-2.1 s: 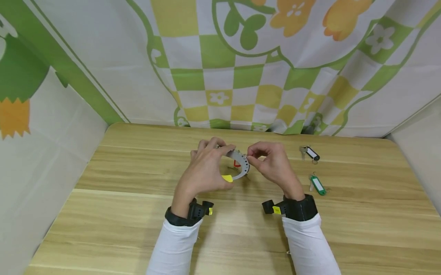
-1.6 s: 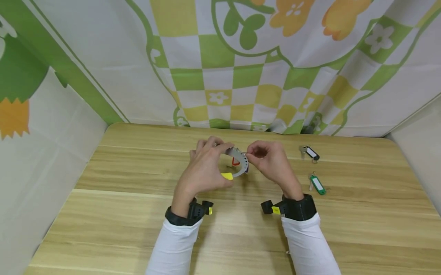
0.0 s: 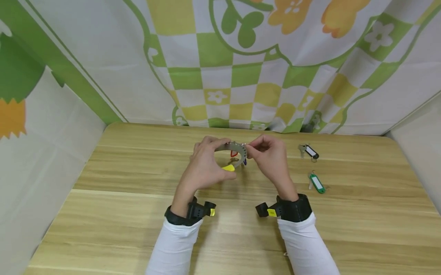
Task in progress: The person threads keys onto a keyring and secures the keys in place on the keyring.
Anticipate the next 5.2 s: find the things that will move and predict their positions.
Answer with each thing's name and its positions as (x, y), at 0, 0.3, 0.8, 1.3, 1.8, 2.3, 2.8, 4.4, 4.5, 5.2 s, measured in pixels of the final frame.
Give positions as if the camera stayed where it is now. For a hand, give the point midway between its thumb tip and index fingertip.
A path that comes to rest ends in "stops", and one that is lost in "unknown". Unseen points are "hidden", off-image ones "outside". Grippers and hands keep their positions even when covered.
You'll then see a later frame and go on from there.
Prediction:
metal key organizer ring with yellow grip: (231, 154) (230, 155) (230, 156) (229, 157) (229, 158) (229, 161) (230, 165) (233, 160) (231, 161) (229, 156)
key with blue tag: (245, 161) (244, 162) (243, 163) (243, 166) (243, 169) (246, 172) (248, 175) (248, 166) (248, 166) (244, 165)
left hand: (228, 157) (227, 157) (227, 158) (227, 160) (227, 162) (229, 164) (229, 168) (230, 162) (229, 163) (227, 159)
right hand: (240, 147) (240, 147) (240, 149) (241, 151) (242, 154) (243, 157) (243, 161) (240, 154) (238, 155) (240, 152)

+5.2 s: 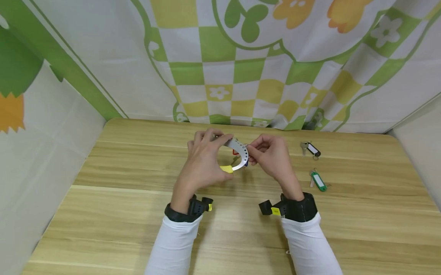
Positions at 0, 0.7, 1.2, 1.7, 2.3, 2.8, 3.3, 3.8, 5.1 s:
key with blue tag: (246, 163) hidden hidden hidden hidden (239, 153) (240, 156) stops
key with black tag: (311, 149) (311, 149) (311, 149) (311, 149) (311, 149) (311, 149) (311, 150) (310, 150) (270, 156)

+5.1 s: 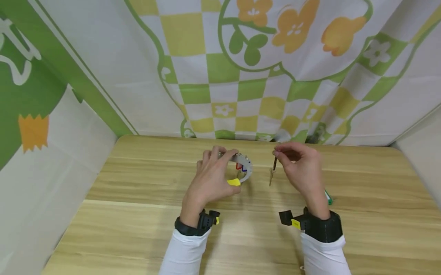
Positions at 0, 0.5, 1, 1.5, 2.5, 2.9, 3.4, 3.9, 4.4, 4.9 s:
key with black tag: (274, 167) (259, 169) (258, 166) (255, 167) (254, 170) (254, 170) (251, 172) (250, 173) (251, 171) (254, 171)
right hand: (269, 149) (253, 156) (254, 155) (253, 156) (250, 157) (249, 158) (247, 160) (246, 162) (246, 159) (245, 157)

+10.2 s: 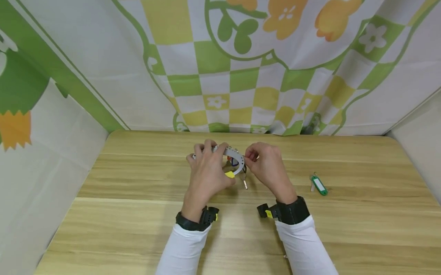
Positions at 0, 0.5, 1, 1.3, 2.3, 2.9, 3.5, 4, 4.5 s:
key with black tag: (245, 173) (243, 170) (242, 169) (241, 169) (241, 164) stops
right hand: (239, 157) (237, 157) (237, 154) (236, 156) (235, 152) (233, 150) (236, 151) (233, 155) (235, 151)

